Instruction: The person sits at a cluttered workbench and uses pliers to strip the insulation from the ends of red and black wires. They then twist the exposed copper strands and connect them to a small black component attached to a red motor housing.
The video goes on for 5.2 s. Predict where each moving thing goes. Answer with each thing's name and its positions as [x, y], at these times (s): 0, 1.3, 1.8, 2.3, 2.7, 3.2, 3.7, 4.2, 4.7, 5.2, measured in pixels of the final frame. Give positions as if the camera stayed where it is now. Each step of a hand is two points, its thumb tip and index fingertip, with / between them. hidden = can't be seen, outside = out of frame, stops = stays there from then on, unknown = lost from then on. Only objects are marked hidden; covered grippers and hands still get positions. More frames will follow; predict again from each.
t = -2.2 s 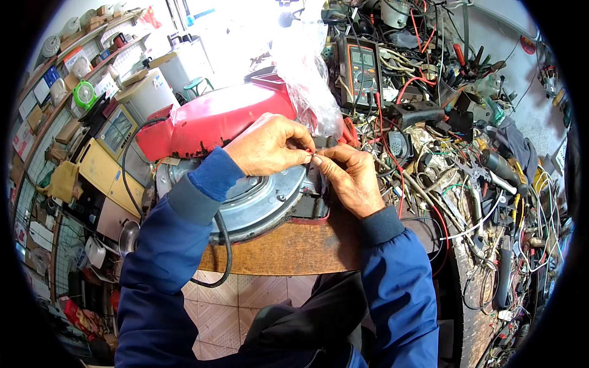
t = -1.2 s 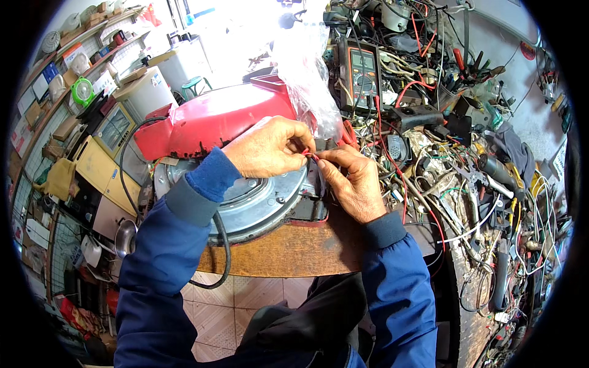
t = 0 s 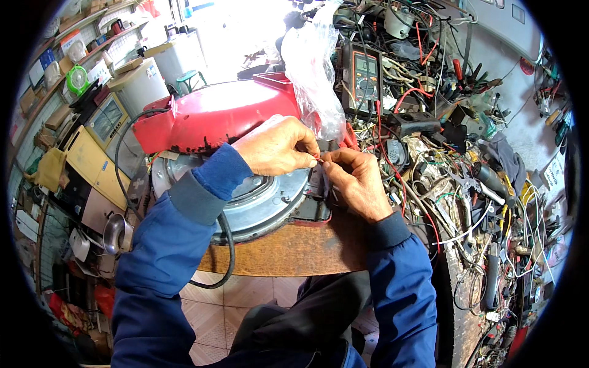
right hand: [326, 166]/[323, 165] [322, 165]/[325, 158] [320, 161]/[323, 164] [321, 165]/[326, 158] [322, 153]/[320, 166] [320, 162]/[325, 155] [327, 157]/[321, 161] [323, 161]/[320, 158] [325, 174]/[323, 158] [332, 151]/[323, 159]

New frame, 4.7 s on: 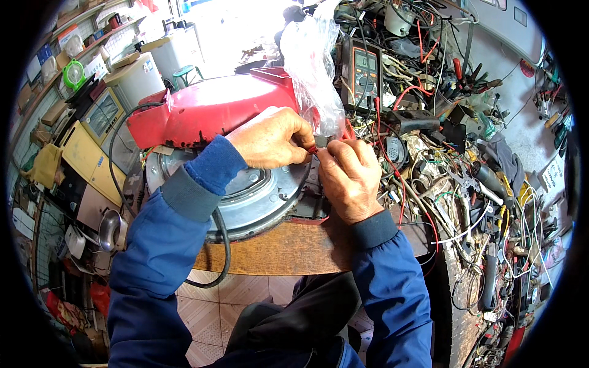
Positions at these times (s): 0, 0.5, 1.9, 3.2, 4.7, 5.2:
short red wire lead with small component: [313, 150] [315, 150] [320, 150] [319, 157] [313, 128] [306, 129]
bundle of red, blue and black appliance wires: [310, 167] [316, 167] [311, 168] [317, 171] [313, 155] [314, 155]
left hand: [303, 156]/[307, 152] [308, 155]/[311, 149] [311, 154]/[314, 151] [312, 161]/[311, 157] [305, 134]/[301, 133] [292, 147]/[305, 136]
right hand: [323, 171]/[322, 154] [331, 147]/[322, 155] [323, 166]/[323, 155] [329, 154]/[322, 160] [321, 167]/[322, 168] [317, 178]/[320, 170]

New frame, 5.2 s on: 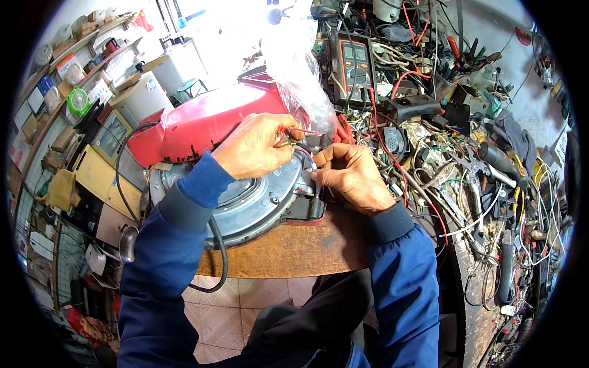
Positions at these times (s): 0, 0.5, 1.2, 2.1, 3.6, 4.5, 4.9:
short red wire lead with small component: [296, 130] [283, 117] [277, 103] [279, 101] [294, 109] stops
grey-handled wire stripping pliers: [480, 172] [480, 172] [480, 172] [480, 172] hidden hidden [488, 187]
left hand: [284, 150]/[296, 137] [283, 140]/[300, 129] [286, 132]/[288, 121] [290, 130]/[292, 127] [290, 139]/[293, 134] [295, 135]/[292, 135] [294, 136]/[292, 136]
right hand: [312, 178]/[314, 169] [312, 177]/[316, 170] [312, 177]/[317, 172] [316, 176]/[319, 171] [446, 188]/[445, 185] [497, 202]/[506, 196] [477, 200]/[499, 169]

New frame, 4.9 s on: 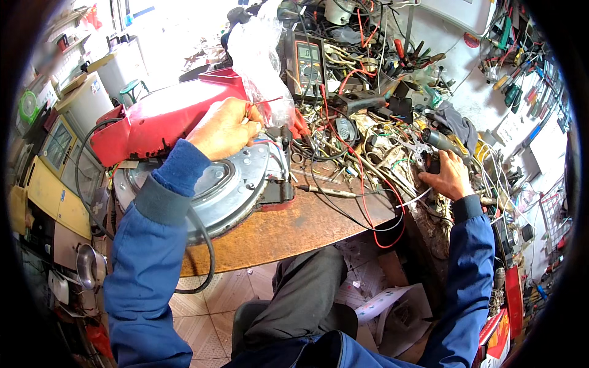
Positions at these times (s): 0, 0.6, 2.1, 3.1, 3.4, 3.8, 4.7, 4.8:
grey-handled wire stripping pliers: [433, 166] [434, 160] [294, 180] [260, 168] [258, 167] [262, 166] [274, 154] [304, 129]
right hand: [424, 177]/[442, 150] [430, 175]/[442, 151] [308, 198]/[296, 211] [277, 170]/[265, 193] [277, 168]/[266, 191] [278, 168]/[268, 192] [293, 156]/[289, 181] [320, 139]/[311, 159]

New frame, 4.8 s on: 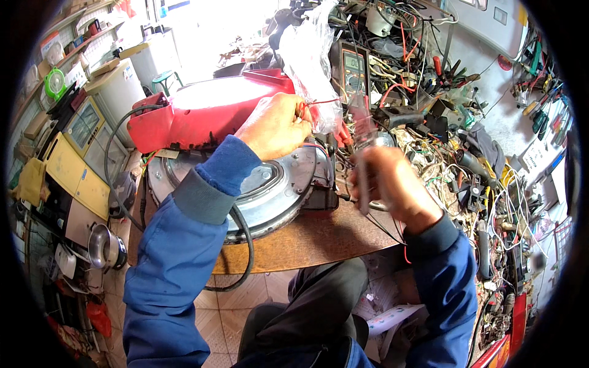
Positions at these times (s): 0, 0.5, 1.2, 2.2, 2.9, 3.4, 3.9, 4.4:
short red wire lead with small component: [315, 103] [316, 104] [320, 127] [309, 133] [320, 152] [313, 150] [318, 145] [317, 142]
grey-handled wire stripping pliers: [365, 143] [446, 170] [451, 167] stops
bundle of red, blue and black appliance wires: [317, 147] [318, 149] [322, 149] [317, 150] [320, 162] stops
left hand: [303, 127]/[302, 125] [300, 118]/[300, 115] [311, 142]/[309, 139] [312, 143]/[315, 137] [315, 159]/[313, 154] [317, 157]/[314, 155] [320, 152]/[318, 152] [323, 147]/[320, 146]
right hand: [366, 152]/[354, 170] [441, 176]/[455, 169] [332, 156]/[327, 152] [319, 154]/[318, 152] [338, 133]/[340, 138] [374, 131]/[373, 129] [331, 146]/[327, 143] [320, 150]/[323, 137]

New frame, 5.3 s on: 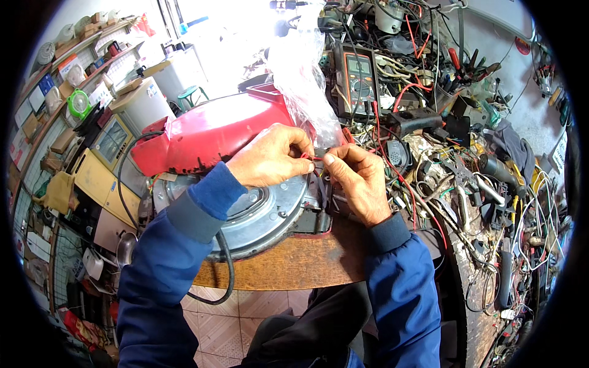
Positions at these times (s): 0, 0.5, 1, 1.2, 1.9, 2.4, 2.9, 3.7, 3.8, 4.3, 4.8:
short red wire lead with small component: [312, 158] [320, 155] [317, 160] [316, 164] [302, 178] [296, 178] [310, 177] [296, 180] [297, 180] [311, 164] [311, 166]
bundle of red, blue and black appliance wires: [316, 173] [315, 169] [314, 168] [315, 170] [314, 184] [314, 179] [312, 191] [308, 184] stops
left hand: [309, 169]/[310, 160] [315, 152]/[313, 155] [306, 146]/[308, 150] [305, 163]/[311, 159] [307, 173]/[310, 170] [308, 168]/[311, 164] [307, 182]/[311, 176] [307, 174]/[312, 170] [308, 173]/[313, 168] [306, 168]/[315, 158] [305, 171]/[312, 165]
right hand: [324, 161]/[324, 164] [328, 158]/[323, 157] [324, 169]/[326, 171] [325, 168]/[325, 175] [317, 179]/[314, 175] [323, 172]/[324, 168] [319, 176]/[320, 187] [321, 182]/[319, 171] [322, 179]/[322, 168] [315, 172]/[315, 178] [316, 174]/[317, 175]

